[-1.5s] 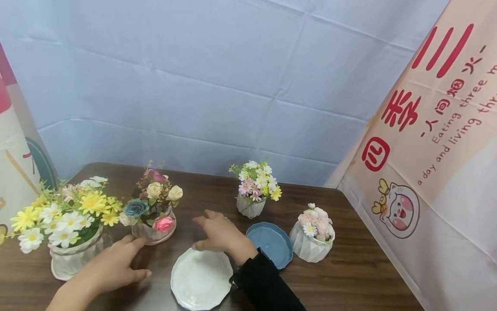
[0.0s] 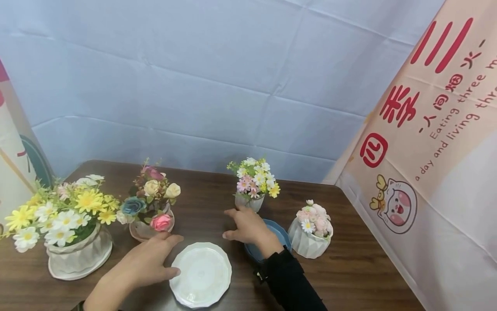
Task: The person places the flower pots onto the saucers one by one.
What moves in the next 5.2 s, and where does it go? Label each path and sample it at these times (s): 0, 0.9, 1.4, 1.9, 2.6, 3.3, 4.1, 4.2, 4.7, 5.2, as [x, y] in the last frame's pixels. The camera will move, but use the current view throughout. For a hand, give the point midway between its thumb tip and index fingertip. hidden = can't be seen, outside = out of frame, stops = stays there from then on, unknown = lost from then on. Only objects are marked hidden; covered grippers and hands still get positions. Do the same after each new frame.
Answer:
white faceted saucer: [200, 275] [200, 275] [200, 275] [200, 275] [200, 275] [201, 275] [201, 275] [202, 275] [204, 263] [207, 243]
left hand: [187, 254] [194, 252] [199, 250] [196, 250] [190, 252] [185, 256] [186, 259] [185, 258] [185, 251] [188, 240]
right hand: [230, 223] [258, 211] [263, 207] [260, 205] [258, 195] stops

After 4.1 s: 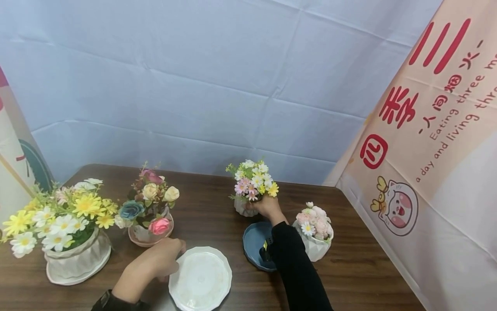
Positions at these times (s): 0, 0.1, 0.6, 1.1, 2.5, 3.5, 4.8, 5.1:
white faceted saucer: [200, 279] [201, 279] [203, 266] [206, 246] [204, 221] stops
left hand: [185, 262] [184, 262] [184, 255] [186, 244] [188, 227] stops

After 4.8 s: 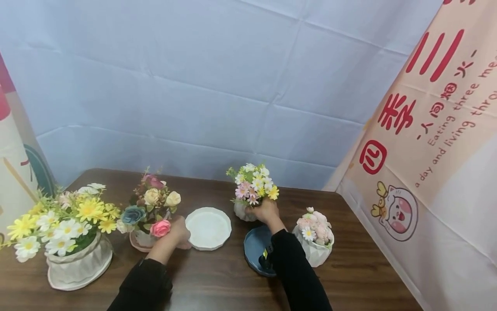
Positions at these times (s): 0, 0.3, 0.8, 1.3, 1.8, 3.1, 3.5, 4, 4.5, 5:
small pot of white, pink and yellow daisies: [251, 194] [249, 188] [238, 192] [224, 195] [212, 201] [208, 205] stops
left hand: [191, 233] [191, 233] [192, 231] [193, 231] [193, 232] [197, 233] [195, 237] [198, 237] [206, 250] [210, 254]
right hand: [258, 204] [256, 198] [245, 199] [232, 201] [220, 207] [216, 213] [218, 217] [221, 226] [223, 234] [231, 248]

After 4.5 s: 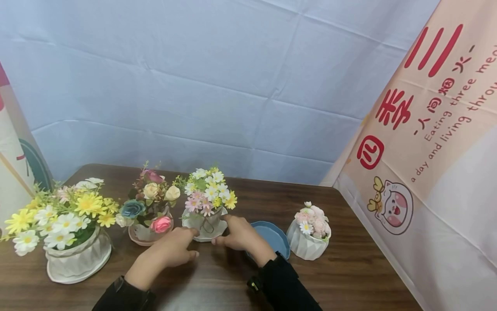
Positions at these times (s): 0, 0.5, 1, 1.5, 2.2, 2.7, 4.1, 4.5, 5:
left hand: [205, 244] [209, 248] [217, 250] [226, 250] [236, 251] [244, 254] [254, 250] [255, 248] [252, 244]
right hand: [222, 229] [230, 242] [247, 244] [260, 245] [276, 252] [286, 259] [320, 262] [330, 249] [328, 233]

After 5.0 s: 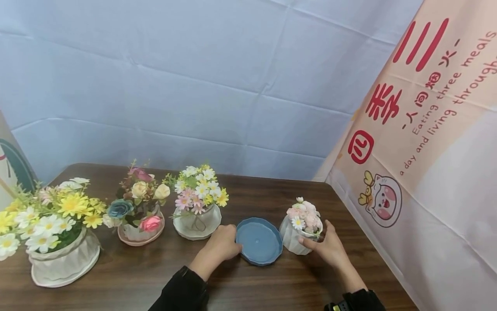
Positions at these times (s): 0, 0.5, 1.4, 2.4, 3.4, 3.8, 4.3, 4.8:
blue saucer: [259, 241] [258, 241] [259, 242] [254, 223] [253, 215] stops
left hand: [244, 241] [243, 240] [240, 237] [239, 222] [236, 212] stops
right hand: [320, 228] [307, 229] stops

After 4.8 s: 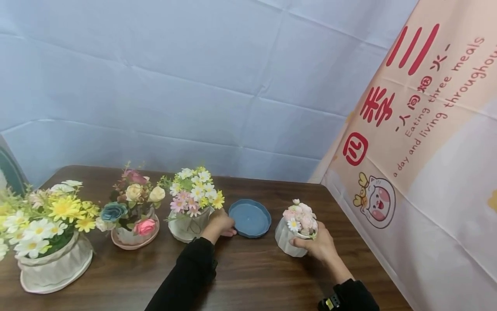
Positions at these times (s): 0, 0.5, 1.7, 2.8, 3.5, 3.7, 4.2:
white ribbed pot of pale pink flowers: [296, 229] [297, 229] [294, 218] [268, 207] [260, 205] [257, 205] [254, 208]
right hand: [306, 230] [307, 230] [305, 218] [279, 207] [271, 205] [268, 206] [265, 207]

